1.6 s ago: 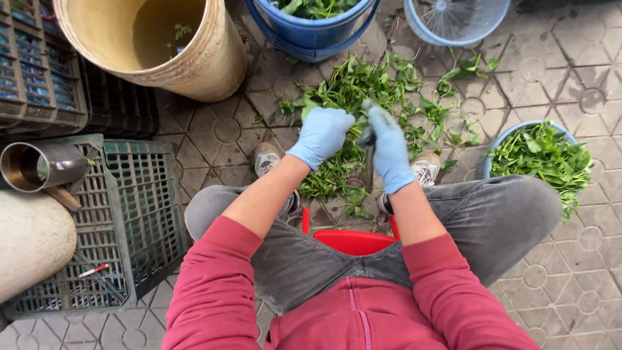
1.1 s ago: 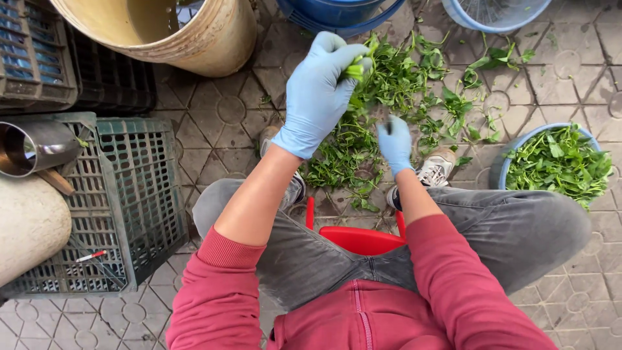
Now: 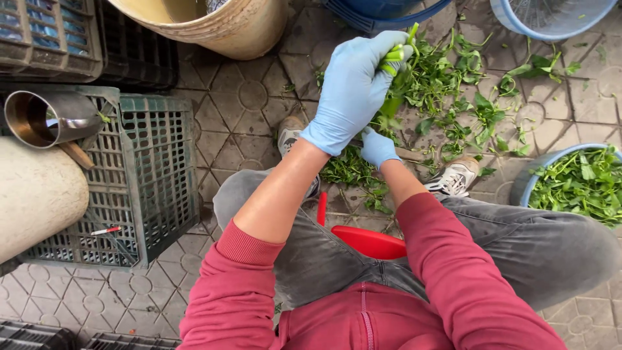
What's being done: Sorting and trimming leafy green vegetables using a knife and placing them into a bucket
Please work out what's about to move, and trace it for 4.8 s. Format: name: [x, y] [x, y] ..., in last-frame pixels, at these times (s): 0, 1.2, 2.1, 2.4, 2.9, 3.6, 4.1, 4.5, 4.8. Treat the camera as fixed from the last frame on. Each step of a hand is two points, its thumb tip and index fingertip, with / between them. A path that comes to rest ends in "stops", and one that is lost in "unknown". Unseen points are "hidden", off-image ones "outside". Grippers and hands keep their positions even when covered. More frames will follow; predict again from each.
black-handled knife: [400, 153] [410, 159] [416, 152] [425, 134] [411, 157] [437, 140] [420, 158] [411, 163] [421, 156]
bunch of leafy green stems: [394, 66] [391, 109] outside hidden hidden hidden hidden hidden hidden
bunch of leafy green stems: hidden hidden hidden hidden hidden [414, 147] [393, 112] [400, 115] [408, 115]
left hand: [406, 52]/[411, 41] [399, 117]/[388, 113] outside [430, 46]/[428, 21] [385, 93]/[384, 71] [406, 115]/[403, 98] [401, 107]/[389, 110] [393, 123]/[384, 123] [403, 125]/[400, 120]
right hand: [363, 147]/[362, 134] [415, 118]/[419, 97] [455, 115]/[438, 112] [427, 123]/[418, 122] [376, 143]/[378, 129] [424, 129]/[421, 128] [456, 117]/[407, 117] [416, 115]/[414, 105] [465, 117]/[447, 116]

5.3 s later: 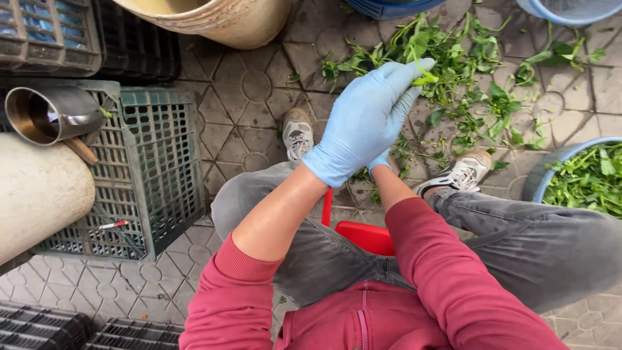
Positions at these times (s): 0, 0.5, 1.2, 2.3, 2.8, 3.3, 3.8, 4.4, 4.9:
black-handled knife: hidden hidden [412, 150] [429, 178] [428, 147] [410, 155] [404, 131] [398, 122] [408, 149]
bunch of leafy green stems: [422, 70] [407, 63] [415, 119] [396, 117] outside hidden hidden hidden hidden
left hand: [418, 90]/[431, 61] [402, 81]/[412, 66] [420, 137]/[432, 124] [396, 125]/[390, 120] outside outside [380, 70]/[378, 55] [377, 64]/[371, 47] [414, 99]/[417, 95]
right hand: [368, 136]/[365, 135] [371, 135]/[372, 135] [429, 112]/[419, 107] [413, 141]/[414, 117] [466, 108]/[439, 103] [415, 128]/[403, 127] [392, 115]/[396, 110] [385, 109]/[388, 107] [409, 114]/[402, 124]

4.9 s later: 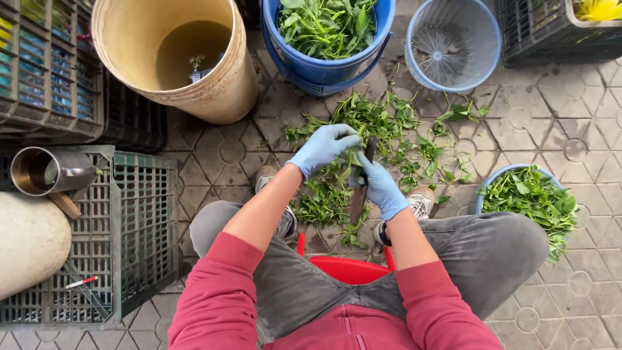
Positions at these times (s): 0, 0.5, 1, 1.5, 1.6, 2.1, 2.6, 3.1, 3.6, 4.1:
black-handled knife: [363, 180] [365, 183] [358, 167] [367, 177] [364, 177] [348, 176] [371, 181] [376, 202] [366, 183] hidden
bunch of leafy green stems: [347, 160] [347, 147] [346, 138] [336, 97] [328, 86] [305, 74] [361, 142] [352, 129] [350, 143] [352, 104]
left hand: [357, 139]/[359, 137] [347, 145]/[345, 145] [347, 139]/[345, 127] [331, 108]/[331, 101] [322, 96]/[324, 87] [303, 82]/[309, 75] [355, 140]/[357, 129] [355, 132]/[357, 126] [352, 145]/[351, 142] [344, 101]/[347, 100]
right hand: [358, 152]/[355, 161] [360, 146]/[356, 141] [364, 140]/[361, 143] [377, 142]/[367, 153] [350, 148]/[349, 146] [340, 144]/[342, 147] [371, 151]/[373, 156] [353, 165]/[361, 165] [365, 141]/[362, 133] [360, 176]/[358, 173]

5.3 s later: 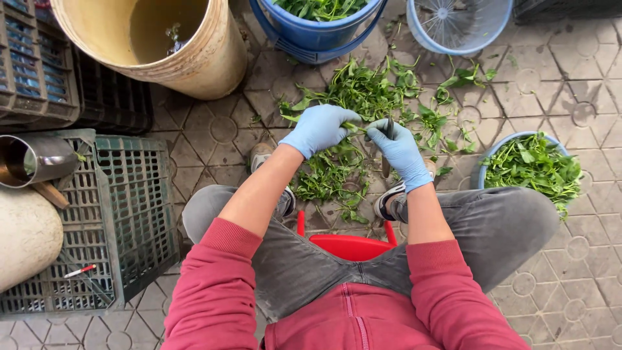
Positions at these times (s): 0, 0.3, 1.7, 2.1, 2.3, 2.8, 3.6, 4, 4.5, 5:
black-handled knife: [387, 148] [374, 165] [370, 145] [369, 150] [360, 160] [371, 152] [370, 155] [378, 156] [361, 164] [358, 158]
bunch of leafy green stems: [342, 125] [340, 119] [340, 116] [339, 116] [337, 116] [350, 115] [336, 99] [342, 120] [347, 129] [321, 67]
left hand: [347, 127]/[355, 121] [342, 124]/[345, 120] [345, 122]/[345, 109] [340, 120]/[340, 116] [342, 119]/[340, 119] [351, 120]/[354, 112] [342, 96]/[338, 92] [345, 118]/[342, 115] [352, 128]/[351, 125] [324, 56]/[323, 56]
right hand: [367, 129]/[369, 126] [374, 122]/[364, 117] [351, 137]/[355, 134] [380, 106]/[353, 109] [360, 118]/[350, 111] [376, 114]/[372, 117] [358, 129]/[359, 130] [393, 109]/[365, 108] [373, 115]/[366, 114] [338, 137]/[342, 134]

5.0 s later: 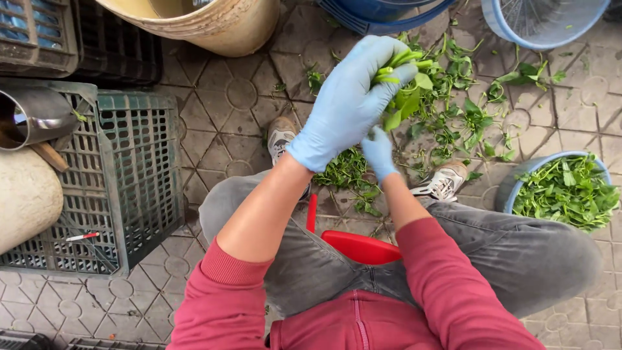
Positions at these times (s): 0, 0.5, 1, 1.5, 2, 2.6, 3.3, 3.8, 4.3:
black-handled knife: [394, 163] [389, 154] [386, 146] [421, 183] [417, 183] [416, 177] [427, 166] [395, 156] [389, 102]
bunch of leafy green stems: [400, 83] [357, 38] [381, 88] [396, 125] [397, 125] [399, 162] outside hidden hidden
left hand: [410, 70]/[406, 67] [367, 34]/[367, 13] [397, 78]/[401, 65] [396, 124]/[403, 113] [391, 124]/[397, 113] [399, 152]/[402, 149] outside [371, 109]/[375, 84] [353, 101]/[351, 76]
right hand: [374, 133]/[378, 127] [366, 118]/[369, 118] [377, 125]/[388, 128] [433, 129]/[406, 135] [431, 132]/[421, 117] [457, 121]/[445, 125] [472, 132]/[441, 118] [383, 141]/[388, 132] [377, 101]/[381, 102]

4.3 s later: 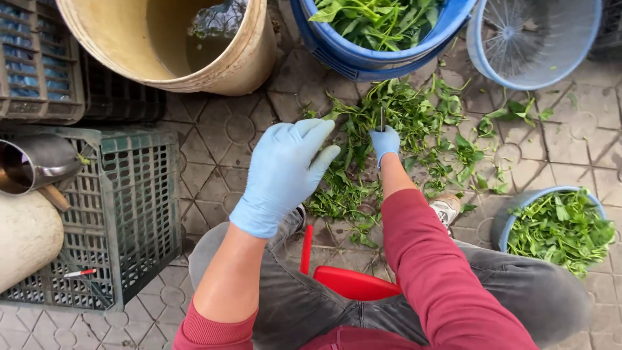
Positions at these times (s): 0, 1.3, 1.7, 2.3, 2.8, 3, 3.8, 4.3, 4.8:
black-handled knife: [382, 131] [394, 189] [393, 188] [393, 185] [392, 184] [394, 205] [396, 189] [394, 177] [392, 165]
bunch of leafy green stems: hidden [394, 149] [376, 128] [364, 105] [368, 143] [372, 143] [368, 163] [352, 117] [367, 112]
left hand: [336, 150]/[334, 128] [389, 157]/[383, 161] [377, 137]/[374, 130] [363, 115]/[366, 102] [375, 138]/[366, 132] [374, 134]/[373, 126] [375, 150]/[369, 147] [358, 110]/[361, 93] [376, 114]/[378, 107]
right hand: [371, 130]/[375, 131] [403, 159]/[400, 150] [374, 180]/[401, 169] [351, 155]/[353, 150] [376, 165]/[383, 159] [404, 168]/[387, 159] [430, 155]/[415, 150] [340, 142]/[341, 146] [386, 142]/[390, 129]

